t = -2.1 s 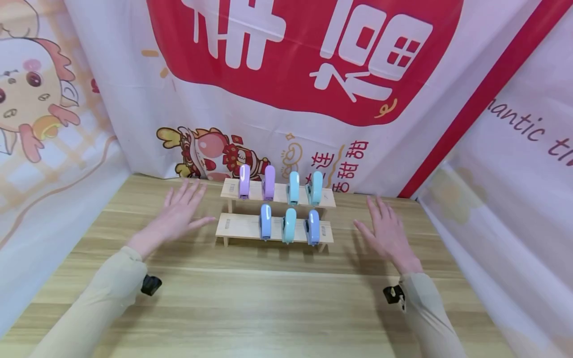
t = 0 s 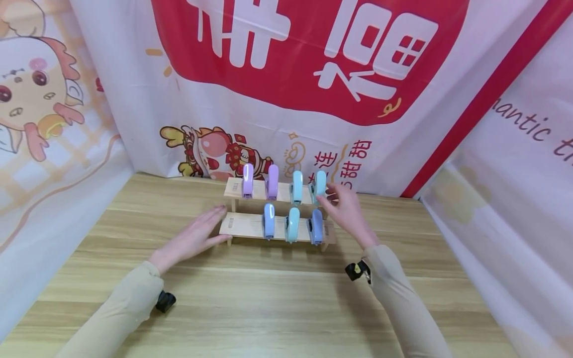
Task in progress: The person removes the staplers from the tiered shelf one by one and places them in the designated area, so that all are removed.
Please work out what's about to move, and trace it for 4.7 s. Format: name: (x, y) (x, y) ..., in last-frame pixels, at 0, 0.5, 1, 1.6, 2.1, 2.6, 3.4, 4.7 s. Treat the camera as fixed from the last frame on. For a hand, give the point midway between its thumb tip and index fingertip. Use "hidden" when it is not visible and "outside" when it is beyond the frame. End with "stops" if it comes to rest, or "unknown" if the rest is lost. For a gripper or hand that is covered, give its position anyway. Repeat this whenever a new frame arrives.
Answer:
mint green stapler: (320, 186) (320, 186) (320, 185) (320, 185) (320, 185) (326, 183) (352, 190) (366, 210)
right hand: (315, 191) (311, 194) (311, 194) (311, 194) (314, 195) (320, 192) (346, 198) (360, 217)

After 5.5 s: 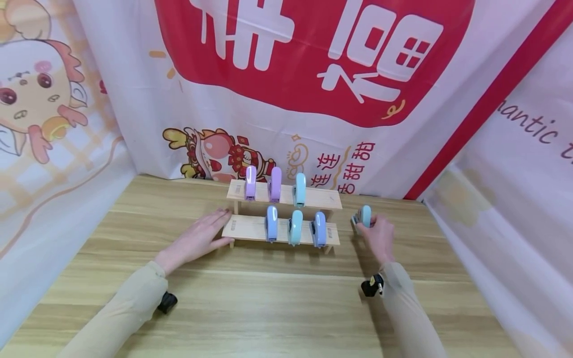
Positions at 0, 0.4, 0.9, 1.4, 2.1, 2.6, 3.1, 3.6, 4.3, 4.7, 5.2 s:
right hand: (358, 224) (357, 224) (357, 225) (356, 226) (356, 227) (364, 218) (356, 205) (337, 198) (310, 195) (300, 195) (294, 196)

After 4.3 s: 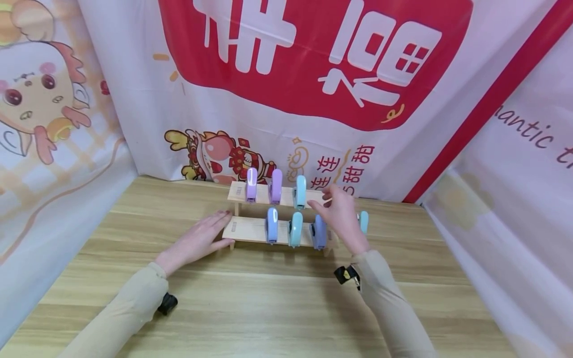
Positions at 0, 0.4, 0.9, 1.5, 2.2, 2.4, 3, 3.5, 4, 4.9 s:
light teal stapler: (301, 191) (301, 191) (301, 191) (301, 190) (300, 189) (301, 189) (303, 188) (309, 188) (322, 188) (359, 192)
right hand: (311, 197) (301, 197) (295, 198) (291, 200) (293, 198) (295, 199) (299, 200) (305, 197) (317, 199) (354, 198)

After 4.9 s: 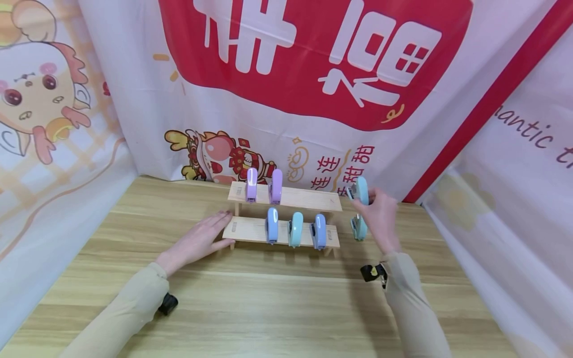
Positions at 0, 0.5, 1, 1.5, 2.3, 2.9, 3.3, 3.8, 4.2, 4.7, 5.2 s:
light teal stapler: (359, 192) (374, 199) (382, 205) (387, 212) (385, 219) (383, 223) stops
right hand: (354, 198) (368, 205) (377, 210) (382, 218) (378, 226) (378, 230) stops

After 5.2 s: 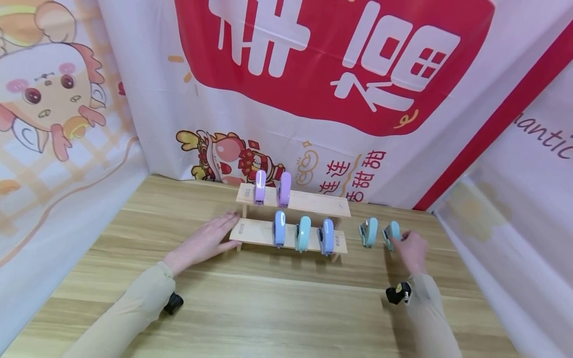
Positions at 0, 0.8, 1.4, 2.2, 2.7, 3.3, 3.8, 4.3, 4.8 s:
right hand: (391, 239) (385, 217) (357, 205) (311, 198) (292, 197) (282, 196) stops

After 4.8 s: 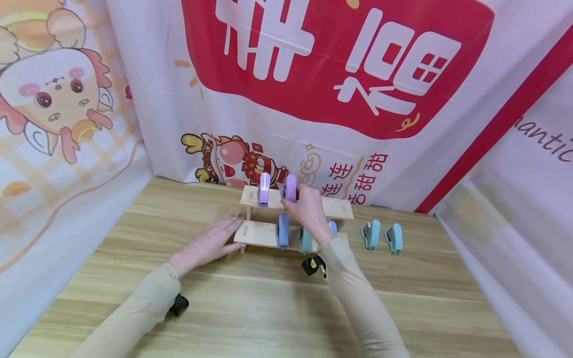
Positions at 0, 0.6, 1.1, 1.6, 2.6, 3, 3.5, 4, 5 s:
purple stapler: (290, 189) (292, 189) (302, 187) (321, 188) (357, 195) (374, 201) (395, 208) (410, 216) (422, 227)
right hand: (282, 197) (286, 197) (294, 194) (313, 196) (345, 202) (367, 207) (388, 214) (402, 221) (413, 232)

